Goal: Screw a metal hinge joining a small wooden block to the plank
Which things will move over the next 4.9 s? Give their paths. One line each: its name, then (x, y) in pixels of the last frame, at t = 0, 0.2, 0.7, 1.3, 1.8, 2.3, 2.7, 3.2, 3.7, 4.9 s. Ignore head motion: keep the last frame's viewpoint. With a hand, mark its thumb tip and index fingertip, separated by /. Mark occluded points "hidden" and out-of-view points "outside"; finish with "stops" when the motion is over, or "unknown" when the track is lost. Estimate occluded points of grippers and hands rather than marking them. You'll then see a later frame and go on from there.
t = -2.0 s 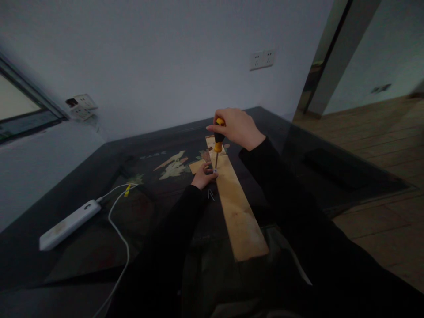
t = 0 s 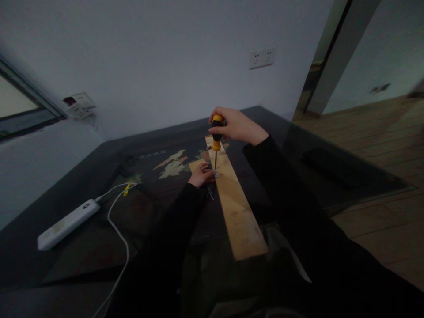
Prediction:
yellow and black screwdriver: (217, 144) (217, 143) (237, 136) (252, 150) (253, 150) (253, 150) (253, 150) (254, 149) (248, 150) (224, 144)
small metal screw: hidden hidden hidden (207, 188) (206, 185) (212, 169) (218, 169) stops
left hand: (217, 170)/(210, 164) (218, 171)/(211, 165) (210, 171)/(209, 165) (208, 190)/(206, 190) (201, 191)/(204, 189) (211, 172)/(213, 168) (216, 170)/(219, 168) (217, 173)/(219, 171) (217, 174)/(218, 169) (217, 174)/(217, 167)
right hand: (211, 131)/(210, 124) (211, 130)/(212, 123) (245, 113)/(247, 115) (264, 136)/(266, 139) (264, 134)/(266, 138) (265, 133)/(267, 138) (265, 133)/(267, 138) (266, 132)/(268, 137) (262, 135)/(263, 137) (224, 131)/(223, 121)

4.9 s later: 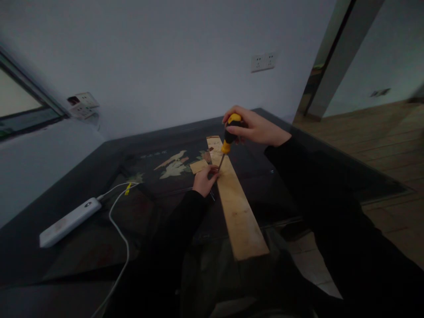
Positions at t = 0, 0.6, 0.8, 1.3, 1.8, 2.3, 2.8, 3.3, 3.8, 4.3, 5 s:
right hand: (226, 133)/(226, 123) (221, 132)/(217, 127) (211, 126)/(218, 124) (213, 129)/(217, 125) (211, 130)/(216, 124) (210, 130)/(214, 126) (210, 132)/(213, 127) (212, 134)/(211, 130) (216, 132)/(213, 128) stops

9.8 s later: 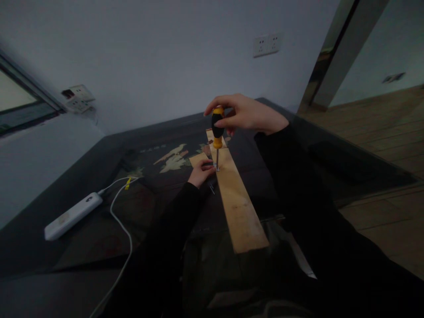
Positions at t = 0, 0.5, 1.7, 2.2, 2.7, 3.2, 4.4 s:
right hand: (213, 128)/(206, 117) (210, 127)/(205, 121) (212, 122)/(211, 120) (210, 119)/(209, 119) (210, 119)/(209, 113) (209, 119)/(211, 113) (210, 124)/(206, 118)

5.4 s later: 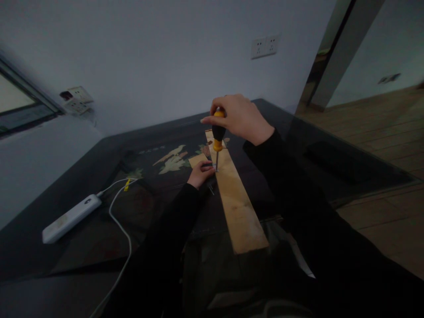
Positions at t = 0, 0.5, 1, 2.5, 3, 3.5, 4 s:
right hand: (204, 121)/(211, 118) (204, 121)/(212, 118) (203, 122)/(211, 119) (210, 124)/(208, 122) (211, 122)/(208, 121) (213, 127)/(207, 124) (213, 130)/(210, 122)

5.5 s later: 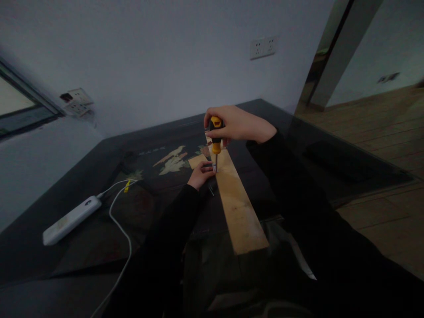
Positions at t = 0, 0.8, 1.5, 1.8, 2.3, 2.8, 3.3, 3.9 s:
right hand: (207, 136)/(205, 129) (212, 128)/(210, 124) (210, 132)/(210, 126) (209, 132)/(208, 128) (204, 140)/(202, 136) (209, 129)/(204, 124) (205, 120)/(210, 118) (207, 117)/(210, 113)

